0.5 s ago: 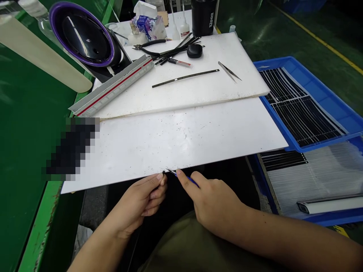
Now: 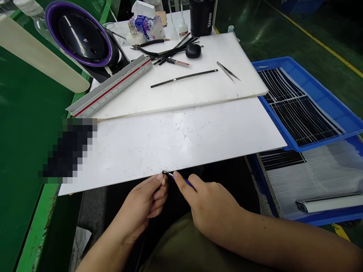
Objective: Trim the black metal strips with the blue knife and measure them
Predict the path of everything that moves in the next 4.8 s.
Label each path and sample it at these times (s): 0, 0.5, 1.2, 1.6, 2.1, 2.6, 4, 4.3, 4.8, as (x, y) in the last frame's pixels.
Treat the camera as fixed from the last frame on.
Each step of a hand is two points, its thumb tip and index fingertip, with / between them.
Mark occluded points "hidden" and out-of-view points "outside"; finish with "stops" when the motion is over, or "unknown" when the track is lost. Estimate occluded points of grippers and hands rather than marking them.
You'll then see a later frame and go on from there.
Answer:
blue utility knife: (188, 183) (183, 183) (185, 181) (182, 182) (189, 177) (190, 174) (193, 174) stops
right hand: (198, 200)/(176, 175) (191, 203)/(175, 177) (193, 198)/(173, 174) (192, 199)/(173, 175) (199, 189)/(178, 172) (200, 183)/(178, 171) (203, 186)/(180, 171) stops

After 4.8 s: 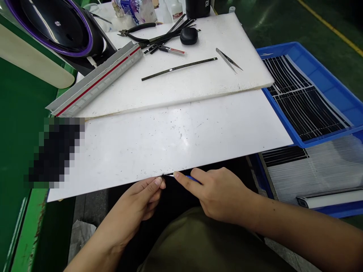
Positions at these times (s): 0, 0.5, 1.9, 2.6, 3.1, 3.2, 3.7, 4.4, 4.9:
blue utility knife: (191, 178) (190, 179) (185, 184) (184, 187) (184, 186) (184, 187) (181, 187) (183, 183) (184, 180)
black metal strip: (162, 179) (162, 179) (150, 220) (152, 220) (147, 221) (148, 220) (146, 220) (139, 216) (140, 213)
left hand: (164, 177)/(163, 190) (162, 177)/(161, 190) (163, 177)/(165, 189) (164, 178)/(162, 194) (160, 179)/(162, 191) (161, 179)/(163, 190) (160, 178)/(162, 190) (159, 180)/(156, 197) (159, 180)/(152, 199)
right hand: (201, 193)/(176, 174) (202, 194)/(176, 175) (192, 197)/(172, 176) (191, 206)/(172, 179) (189, 200)/(172, 178) (188, 202)/(171, 180) (191, 207)/(170, 180) (190, 197)/(170, 178) (191, 192)/(170, 175)

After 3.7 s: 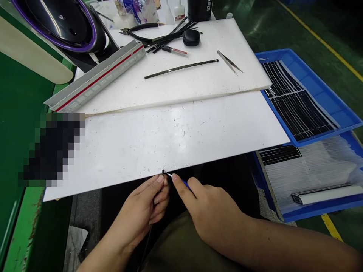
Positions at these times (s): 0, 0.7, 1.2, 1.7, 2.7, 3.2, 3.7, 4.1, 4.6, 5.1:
blue utility knife: (185, 184) (187, 179) (189, 176) (189, 175) (189, 180) (188, 179) (188, 179) (188, 179) (188, 180) (203, 160)
black metal strip: (152, 216) (145, 212) (146, 209) (146, 207) (147, 212) (147, 213) (147, 212) (146, 212) (146, 214) (128, 233)
left hand: (165, 174)/(167, 187) (164, 176)/(161, 193) (164, 176)/(157, 196) (165, 175)/(157, 196) (166, 176)/(158, 196) (165, 175)/(158, 195) (165, 175)/(157, 197) (164, 175)/(157, 196) (165, 175)/(157, 195) (152, 186)/(165, 181)
right hand: (195, 202)/(174, 176) (195, 193)/(175, 175) (196, 187)/(175, 172) (196, 187)/(175, 172) (195, 193)/(176, 175) (195, 190)/(175, 172) (194, 192)/(175, 174) (195, 191)/(175, 173) (194, 195)/(174, 175) (196, 170)/(187, 156)

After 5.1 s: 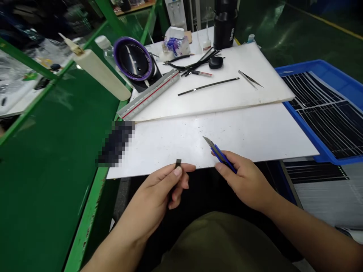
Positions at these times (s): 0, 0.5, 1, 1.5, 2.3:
blue utility knife: (223, 158) (217, 162) (239, 161) (236, 160) (267, 147)
black metal strip: (168, 198) (182, 199) (198, 203) (199, 189) (215, 180)
left hand: (185, 168)/(193, 170) (192, 172)/(206, 174) (199, 198)/(223, 207) (204, 180)/(209, 208) (167, 129)/(169, 121)
right hand: (217, 165)/(209, 154) (208, 176)/(194, 164) (217, 173)/(209, 171) (211, 177)/(206, 173) (244, 147)/(240, 154)

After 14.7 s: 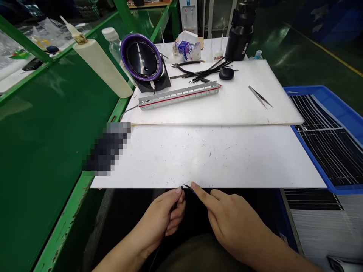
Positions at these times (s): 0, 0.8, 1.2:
black metal strip: (166, 229) (181, 199) (178, 207)

